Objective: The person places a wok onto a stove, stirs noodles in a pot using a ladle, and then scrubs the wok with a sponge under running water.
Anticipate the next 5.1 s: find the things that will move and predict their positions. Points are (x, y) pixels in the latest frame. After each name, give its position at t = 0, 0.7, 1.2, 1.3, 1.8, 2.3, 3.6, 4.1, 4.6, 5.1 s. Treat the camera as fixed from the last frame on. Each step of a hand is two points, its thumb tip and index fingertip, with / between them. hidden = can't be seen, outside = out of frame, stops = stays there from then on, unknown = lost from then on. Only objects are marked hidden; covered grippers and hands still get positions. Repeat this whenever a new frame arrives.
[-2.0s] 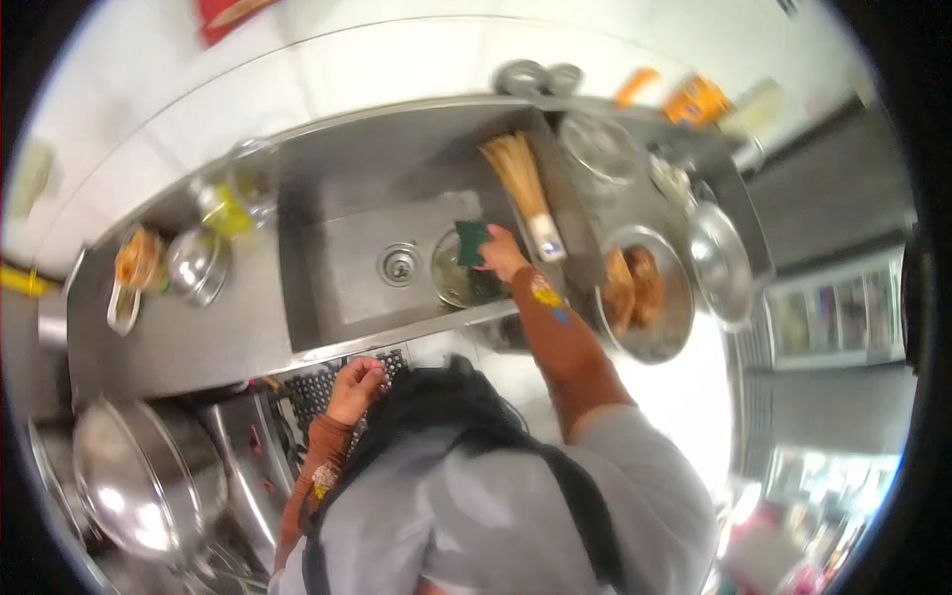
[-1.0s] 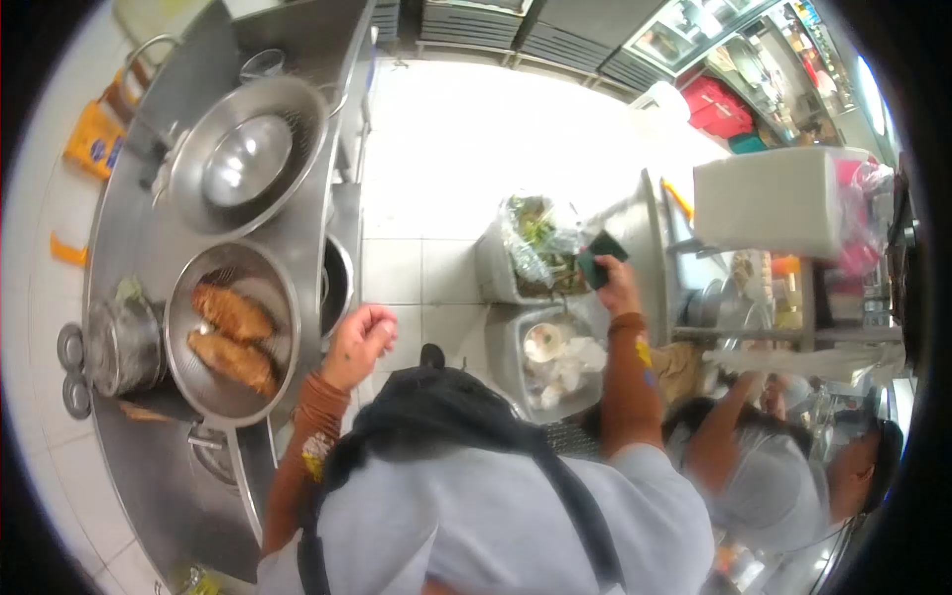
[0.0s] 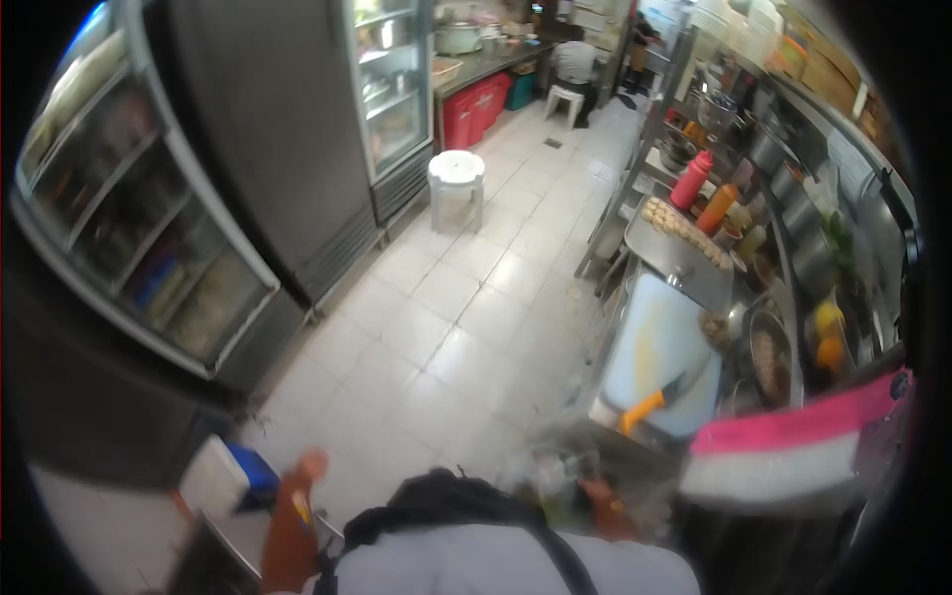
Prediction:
green scouring pad: (577, 503) (560, 386) (600, 243) (604, 215) (610, 146) (639, 140) (772, 221) (819, 255) (845, 277) hidden
left hand: (323, 449)/(321, 449) (361, 238)/(360, 243) (418, 216)/(416, 220) (426, 211)/(424, 214) (524, 105)/(524, 108) (540, 132)/(537, 134) (719, 152)/(720, 156) (755, 187)/(755, 190) (802, 223)/(803, 225) (831, 250)/(834, 252)
right hand: (575, 477)/(585, 481) (573, 364)/(573, 380) (612, 234)/(608, 241) (614, 206)/(611, 213) (616, 141)/(614, 145) (644, 137)/(643, 141) (779, 221)/(779, 222) (824, 253)/(824, 255) (848, 274)/(849, 279) (838, 260)/(836, 269)

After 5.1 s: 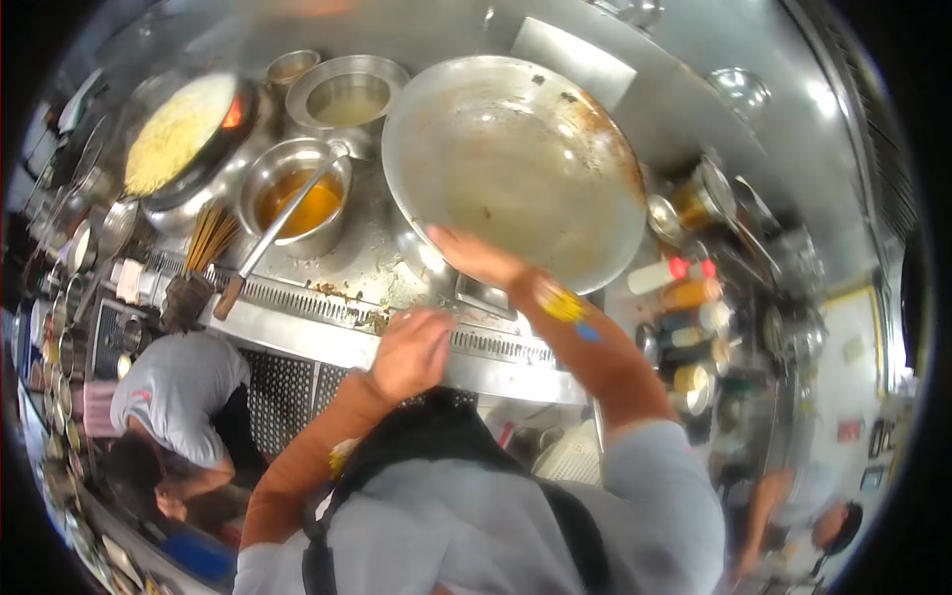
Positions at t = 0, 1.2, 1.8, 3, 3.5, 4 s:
green scouring pad: hidden (433, 248) (479, 273) (426, 72) (513, 71) (533, 68)
left hand: (438, 337)/(451, 323) (504, 322)/(503, 309) (514, 319)/(509, 311) stops
right hand: (433, 230)/(439, 225) (417, 228)/(429, 234) (510, 283)/(503, 278) (407, 87)/(415, 83) (504, 80)/(511, 64) (506, 80)/(519, 66)

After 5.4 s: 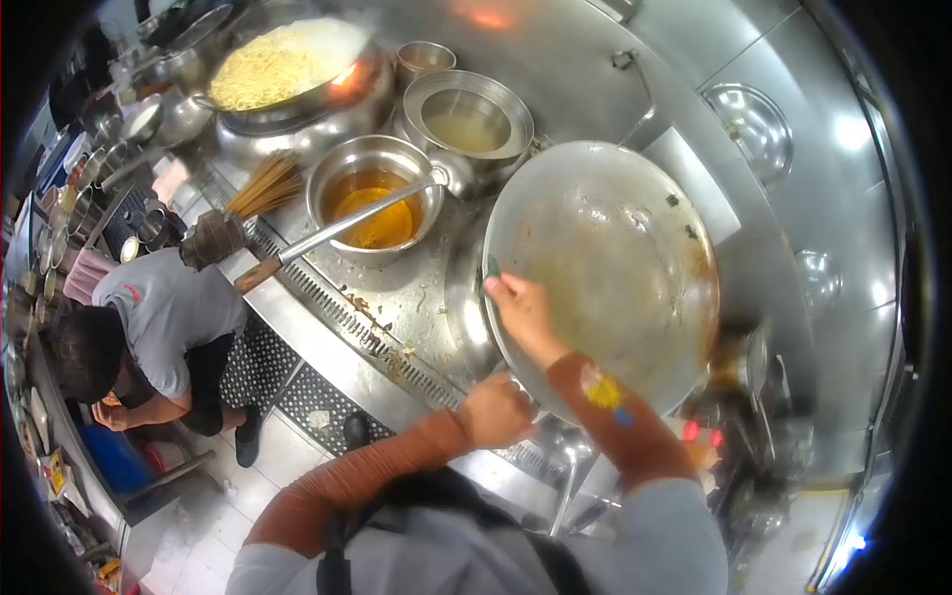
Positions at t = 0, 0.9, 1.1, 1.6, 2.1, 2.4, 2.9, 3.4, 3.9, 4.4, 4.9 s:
green scouring pad: (495, 274) (578, 406) (610, 405) (678, 350) (685, 313) (681, 245) (672, 218) (668, 234) (664, 231) (665, 297) (569, 179)
large steel wok: (601, 286) (601, 299) (601, 298) (593, 287) (584, 278) (580, 275) (590, 277) (593, 279) stops
left hand: (530, 428)/(527, 413) (534, 441)/(525, 424) stops
right hand: (494, 263)/(498, 266) (596, 418)/(596, 410) (621, 413)/(623, 403) (675, 352)/(677, 339) (685, 324)/(688, 305) (689, 265)/(686, 241) (678, 231)/(680, 207) (665, 246)/(670, 225) (642, 233)/(661, 215) (651, 314)/(664, 294) (544, 185)/(573, 180)

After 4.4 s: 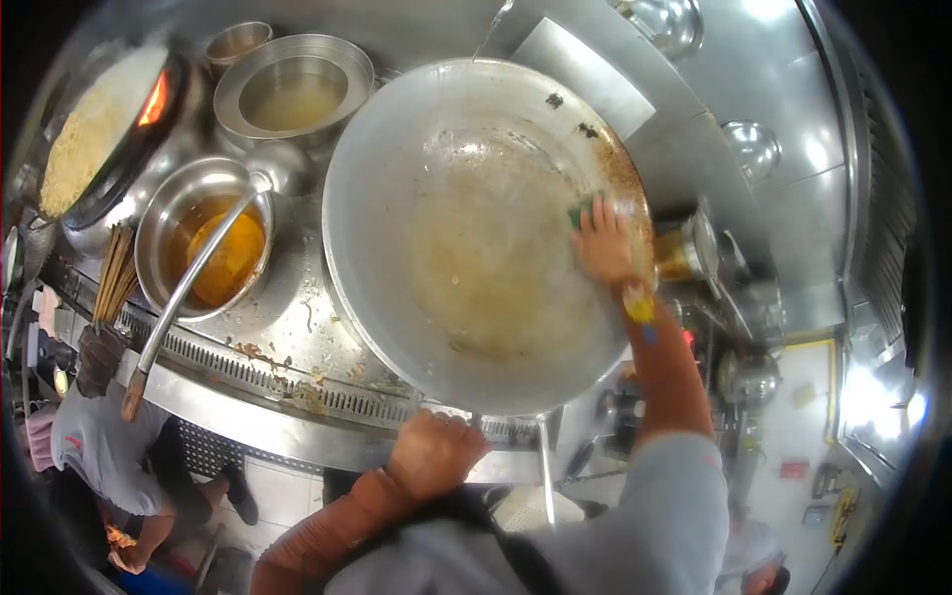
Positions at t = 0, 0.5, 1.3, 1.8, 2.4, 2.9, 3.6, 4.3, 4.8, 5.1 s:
green scouring pad: (586, 214) (422, 116) (378, 218) (369, 256) (441, 332) (533, 351) (597, 279) (431, 154) (418, 335) (370, 321)
large steel wok: (488, 238) (493, 235) (495, 243) (502, 255) (504, 274) (492, 274) (466, 265) (488, 246) (497, 249) (489, 244)
right hand: (574, 239)/(584, 211) (391, 135)/(429, 114) (364, 237)/(385, 203) (354, 262)/(373, 235) (456, 358)/(461, 360) (521, 359)/(518, 353) (590, 308)/(584, 286) (401, 174)/(423, 143) (410, 366)/(393, 323) (373, 323)/(362, 297)

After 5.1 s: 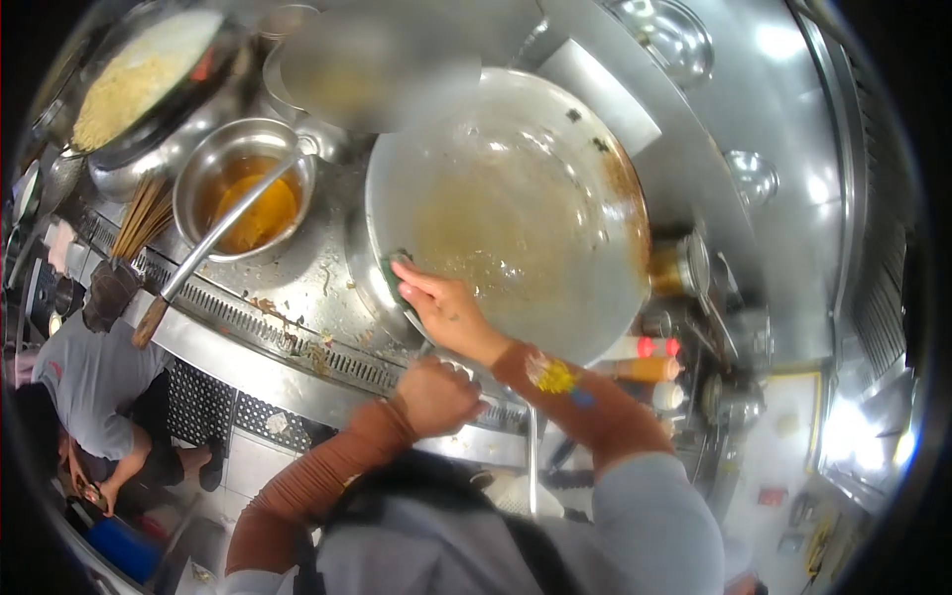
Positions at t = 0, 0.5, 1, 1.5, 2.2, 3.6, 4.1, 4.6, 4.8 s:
green scouring pad: (397, 275) (475, 138) (497, 101) (557, 116) (574, 130) (599, 265) (601, 212) (523, 136) (454, 177)
large steel wok: (507, 222) (504, 217) (501, 216) (500, 213) (495, 216) (485, 220) (483, 223) (492, 217) (506, 221)
right hand: (400, 277)/(392, 254) (466, 157)/(467, 131) (458, 123)/(483, 101) (523, 104)/(550, 100) (566, 163)/(573, 138) (604, 272)/(595, 256) (603, 238)/(599, 227) (507, 158)/(510, 133) (442, 203)/(439, 177)

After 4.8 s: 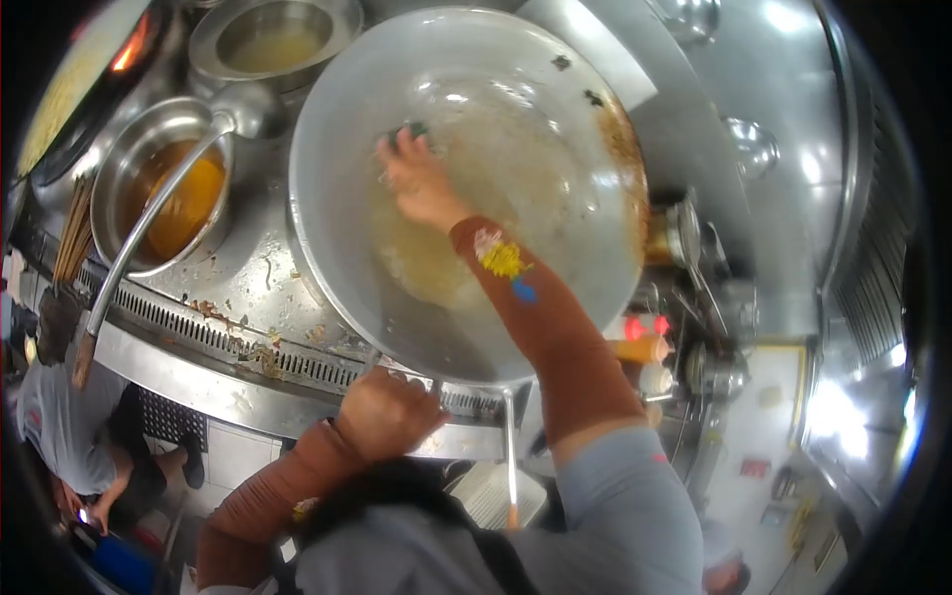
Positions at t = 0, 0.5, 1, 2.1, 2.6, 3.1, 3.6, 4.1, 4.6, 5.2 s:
green scouring pad: (406, 140) (527, 200) (401, 76) (578, 203) (575, 164) (575, 217) (576, 241) (557, 121) (572, 138) (565, 140)
large steel wok: (469, 195) (468, 192) (476, 190) (451, 185) (442, 190) (443, 211) (441, 209) (438, 199) (442, 203) (459, 184)
right hand: (392, 172)/(388, 141) (503, 231)/(509, 197) (369, 85)/(400, 64) (567, 223)/(564, 194) (558, 180)/(556, 150) (573, 243)/(561, 223) (577, 244)/(573, 235) (566, 162)/(550, 137) (566, 157)/(558, 134) (558, 128)/(563, 126)

